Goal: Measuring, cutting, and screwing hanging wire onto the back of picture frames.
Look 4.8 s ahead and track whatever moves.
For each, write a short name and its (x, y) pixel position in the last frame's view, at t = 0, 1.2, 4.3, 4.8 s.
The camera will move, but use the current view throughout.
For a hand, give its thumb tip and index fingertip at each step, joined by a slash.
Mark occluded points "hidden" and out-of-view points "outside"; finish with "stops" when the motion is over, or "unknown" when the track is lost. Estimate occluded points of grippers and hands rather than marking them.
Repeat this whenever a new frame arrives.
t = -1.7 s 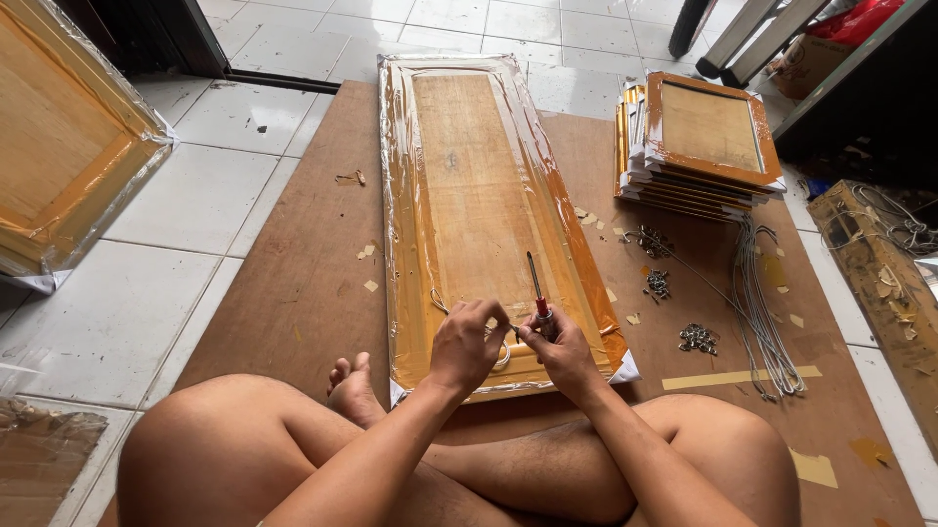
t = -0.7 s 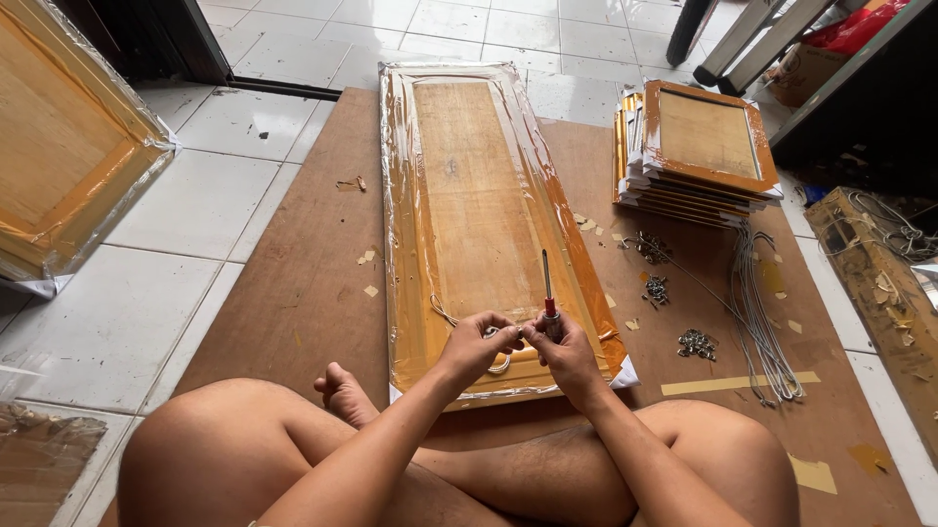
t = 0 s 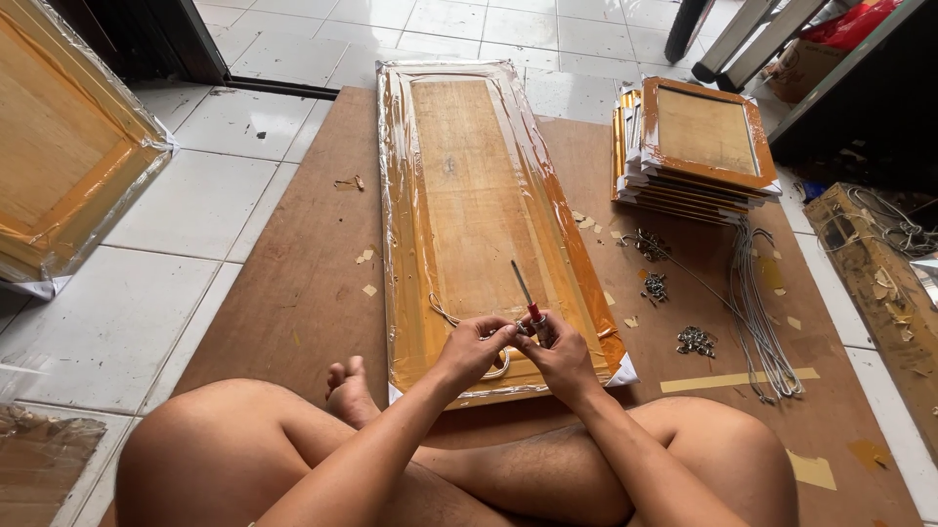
red-collared screwdriver: (533, 310) (538, 303) (659, 236) (494, 295)
white hanging cord: (498, 346) (502, 343) (476, 304) (460, 297)
left hand: (516, 327)/(523, 327) (514, 329)/(515, 321) (467, 306)/(465, 288) (459, 261)/(442, 247)
right hand: (506, 338)/(516, 326) (520, 325)/(518, 322) (646, 246)/(644, 246) (485, 322)/(469, 314)

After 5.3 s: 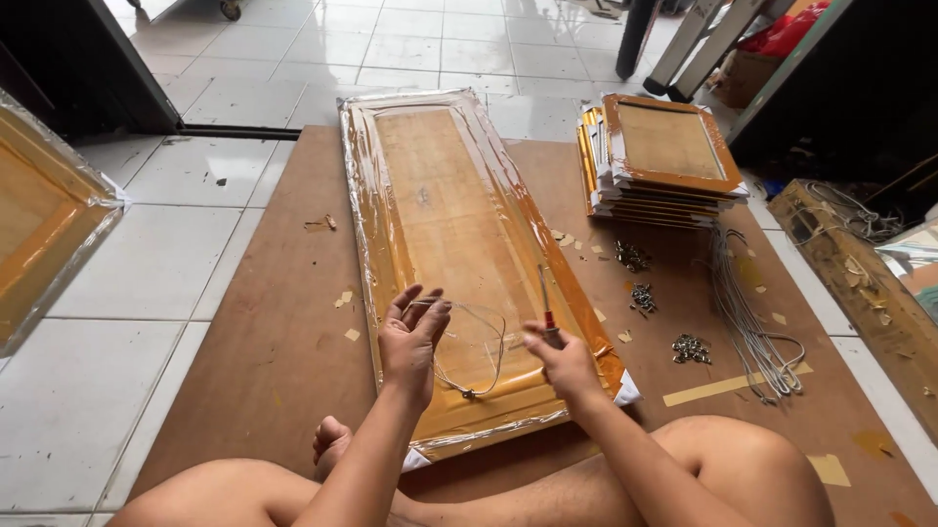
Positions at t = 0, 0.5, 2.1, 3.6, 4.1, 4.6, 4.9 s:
red-collared screwdriver: (550, 319) (488, 340) (672, 267) (664, 255) (653, 258) (707, 286) (698, 308)
white hanging cord: (476, 337) (426, 328) (468, 347) hidden hidden hidden (487, 339)
left hand: (446, 303)/(420, 287) (443, 395)/(465, 381) (396, 323)/(389, 318) unknown
right hand: (523, 340)/(525, 326) (479, 372)/(481, 364) (637, 279)/(643, 274) (661, 261)/(659, 266) (649, 265)/(653, 269) (694, 296)/(695, 306) (692, 324)/(702, 332)

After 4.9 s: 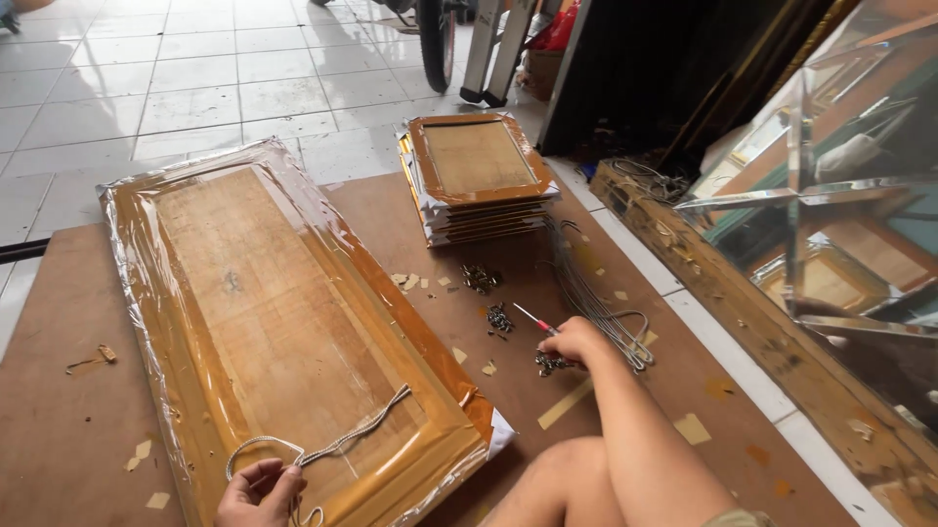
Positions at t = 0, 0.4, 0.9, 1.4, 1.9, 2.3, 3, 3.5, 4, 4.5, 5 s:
red-collared screwdriver: (544, 326) (540, 301) (345, 443) (374, 423) (395, 442) stops
white hanging cord: (322, 452) (310, 472) (298, 485) (295, 484) (252, 517) (229, 493) (463, 312) (598, 275) (608, 290) (610, 301) hidden
left hand: (294, 462)/(281, 464) (289, 491)/(274, 485) (318, 505)/(300, 490) (240, 492)/(241, 473) (230, 501)/(229, 492) (98, 510)/(98, 524) (271, 279)/(270, 282) (582, 164)/(568, 131) (593, 179)/(572, 173) (609, 219)/(581, 207) (488, 344)/(481, 317)
right hand: (540, 349)/(551, 355) (531, 337)/(533, 344) (305, 488)/(313, 492) (365, 456)/(369, 436) outside/(273, 492) (336, 461)/(360, 465) (606, 326)/(602, 327) (648, 348)/(649, 350) (653, 346)/(653, 350) (648, 330)/(650, 327) (681, 330)/(670, 347)

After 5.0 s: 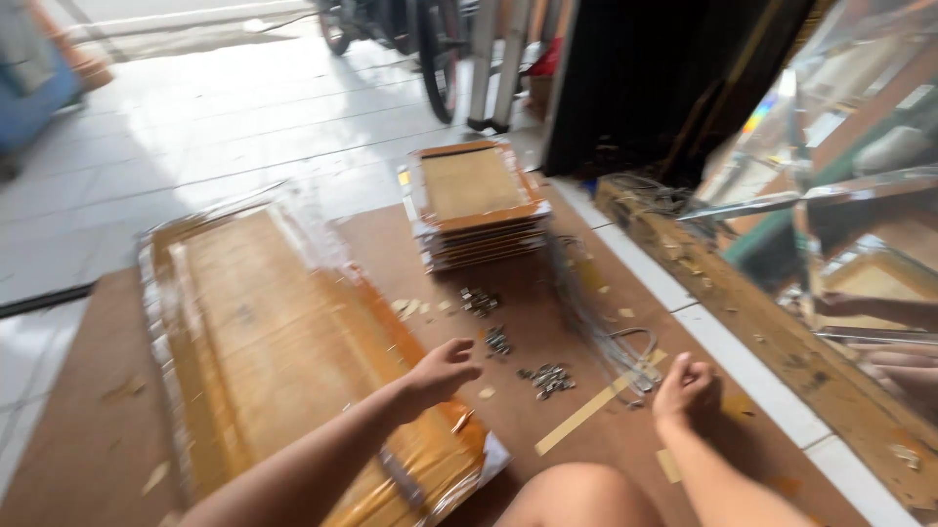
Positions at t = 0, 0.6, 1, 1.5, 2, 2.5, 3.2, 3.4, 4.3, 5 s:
red-collared screwdriver: (399, 476) (346, 456) (476, 410) (489, 447) hidden hidden hidden hidden hidden hidden
long plastic-wrapped framed painting: (293, 359) (293, 359) (293, 359) (299, 374) (296, 375) (233, 285) outside outside outside outside
left hand: (481, 373)/(477, 345) outside/(225, 511) outside/(256, 499) outside/(164, 517) outside (11, 488)/(33, 498) unknown
right hand: (688, 351)/(680, 369) (345, 506)/(351, 474) (485, 423)/(477, 397) (383, 473)/(389, 427) (409, 392)/(441, 385) (376, 287)/(402, 322) unknown

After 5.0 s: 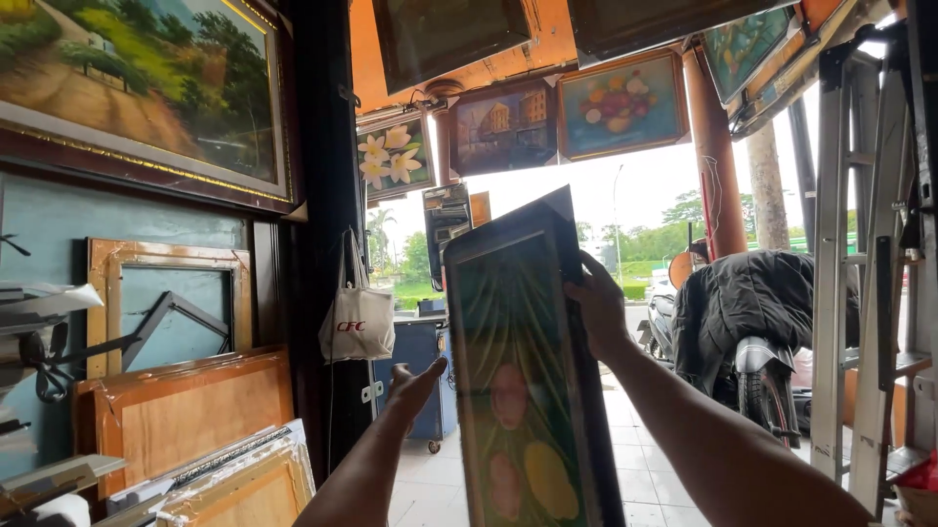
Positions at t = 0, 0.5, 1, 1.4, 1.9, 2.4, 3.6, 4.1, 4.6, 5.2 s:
long plastic-wrapped framed painting: (525, 403) (523, 407) (504, 403) (438, 404) (364, 425) (315, 422) (250, 434) (239, 446) outside outside
left hand: (446, 358)/(408, 365) (443, 339)/(386, 351) (444, 341)/(421, 343) (403, 349)/(383, 353) (337, 395)/(327, 396) (309, 397)/(298, 377) (240, 435)/(188, 424) (228, 434)/(176, 425) (377, 460)/(341, 438) outside
right hand: (565, 284)/(580, 246) (610, 288)/(614, 256) (584, 269)/(586, 261) (379, 249)/(444, 266) (313, 345)/(376, 323) (299, 327)/(340, 308) (297, 366)/(307, 375) (296, 377)/(309, 379) (399, 433)/(420, 421) outside

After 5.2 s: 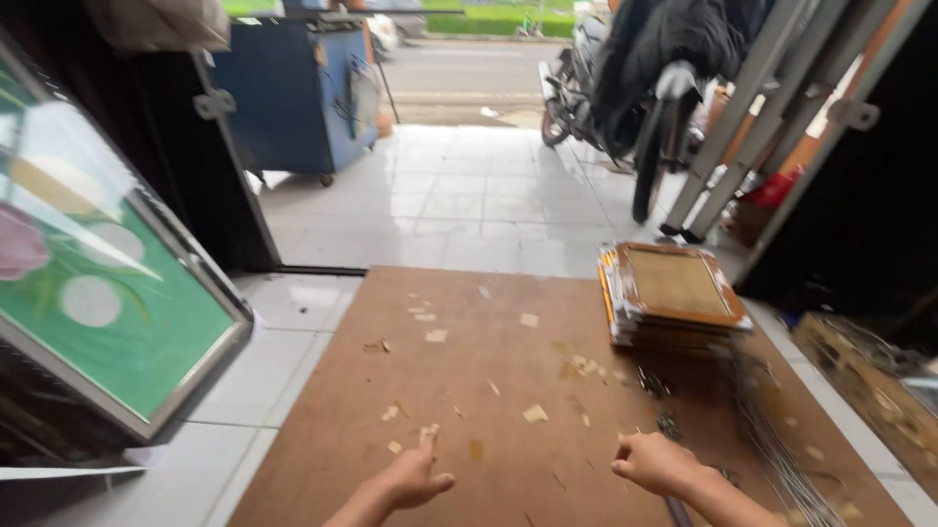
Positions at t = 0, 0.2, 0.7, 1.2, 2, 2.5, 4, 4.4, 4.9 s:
round wood-framed mirror: hidden hidden hidden hidden outside hidden outside (544, 370) (520, 416)
left hand: (457, 478)/(437, 422) (471, 493)/(465, 429) (478, 520)/(476, 455) outside/(473, 499) outside outside (829, 412)/(817, 419) (465, 343)/(474, 340) (445, 381)/(460, 385)
right hand: (616, 463)/(616, 463) (620, 475)/(620, 452) (605, 481)/(603, 474) (602, 516)/(602, 513) outside unknown

